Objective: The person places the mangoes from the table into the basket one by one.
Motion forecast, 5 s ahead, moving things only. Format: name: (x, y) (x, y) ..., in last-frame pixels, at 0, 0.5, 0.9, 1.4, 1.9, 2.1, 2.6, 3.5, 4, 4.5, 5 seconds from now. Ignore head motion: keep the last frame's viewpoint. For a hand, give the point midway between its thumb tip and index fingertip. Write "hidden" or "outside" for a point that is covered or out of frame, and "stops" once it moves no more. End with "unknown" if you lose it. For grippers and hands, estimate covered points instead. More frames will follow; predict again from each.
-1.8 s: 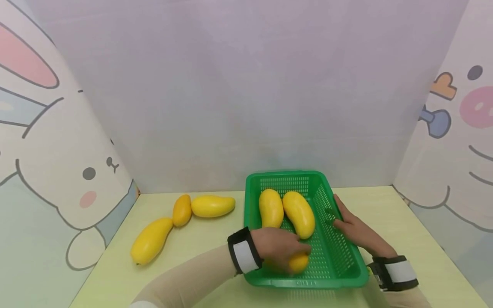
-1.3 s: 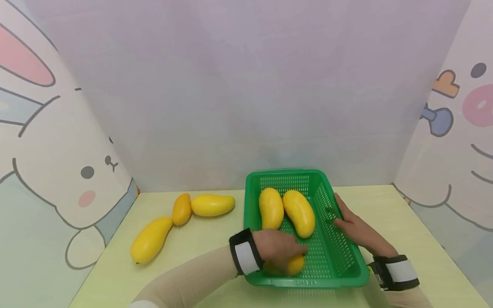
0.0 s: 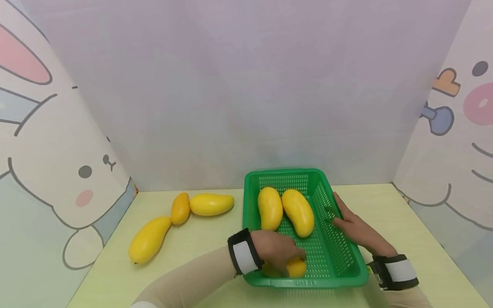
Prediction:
left hand: (299, 269) (299, 269) (300, 268) (303, 263) (298, 257) (295, 252) (281, 228) (248, 216) (232, 206) (190, 196) (169, 208)

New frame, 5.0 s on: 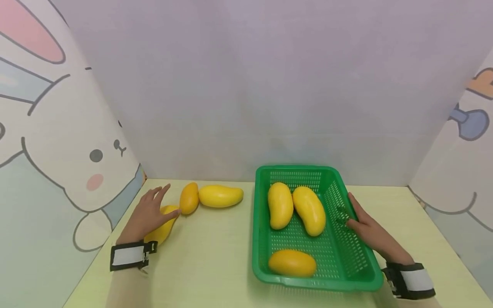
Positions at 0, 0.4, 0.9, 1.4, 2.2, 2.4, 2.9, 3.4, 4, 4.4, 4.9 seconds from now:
large long yellow mango: (159, 228) (159, 228) (160, 226) (159, 226) (155, 213) (156, 208) (163, 204) (171, 201) (179, 201) (183, 199) (188, 199)
left hand: (179, 198) (173, 208) (173, 213) (172, 216) (166, 201) (167, 196) (174, 191) (182, 189) (190, 190) (194, 191) (198, 192)

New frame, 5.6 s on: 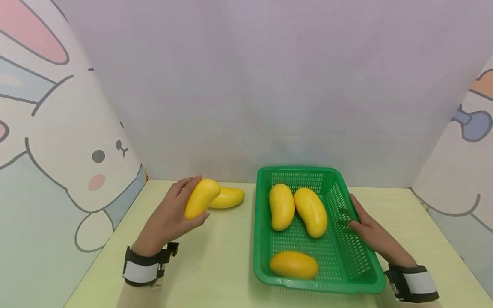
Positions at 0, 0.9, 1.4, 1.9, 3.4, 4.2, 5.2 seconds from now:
large long yellow mango: (198, 203) (214, 208) (225, 212) (239, 210) (302, 215) (307, 223) (308, 232)
left hand: (208, 196) (224, 203) (234, 207) (248, 206) (314, 212) (321, 219) (325, 232)

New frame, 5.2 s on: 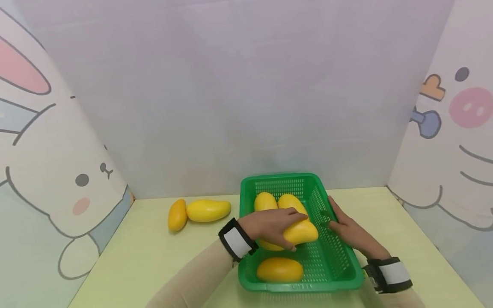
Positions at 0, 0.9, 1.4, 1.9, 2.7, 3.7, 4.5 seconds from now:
large long yellow mango: (290, 234) (285, 241) (285, 241) stops
left hand: (305, 233) (300, 242) (299, 243) (299, 242) (299, 242) (300, 242) (305, 233)

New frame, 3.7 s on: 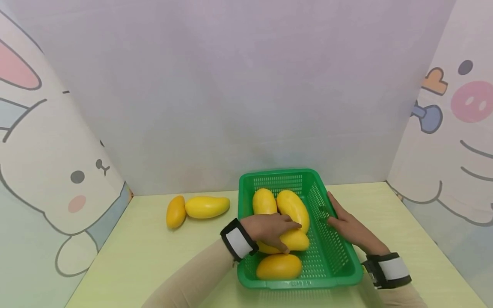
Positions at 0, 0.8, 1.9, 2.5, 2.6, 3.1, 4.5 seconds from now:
left hand: (298, 239) (304, 230) (284, 213) (268, 210) (267, 210) unknown

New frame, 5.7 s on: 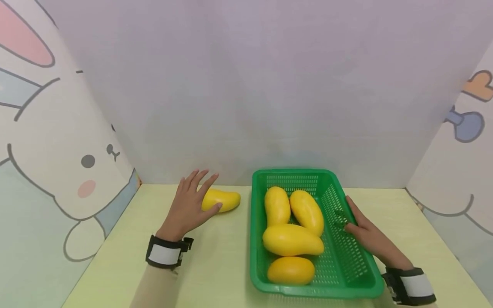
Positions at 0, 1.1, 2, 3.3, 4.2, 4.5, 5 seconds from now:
small orange mango: (187, 205) (187, 205) (190, 202) (189, 200) (186, 200) (185, 198) (184, 192)
left hand: (222, 189) (204, 189) (204, 196) (194, 198) (193, 197) (192, 195) (190, 190)

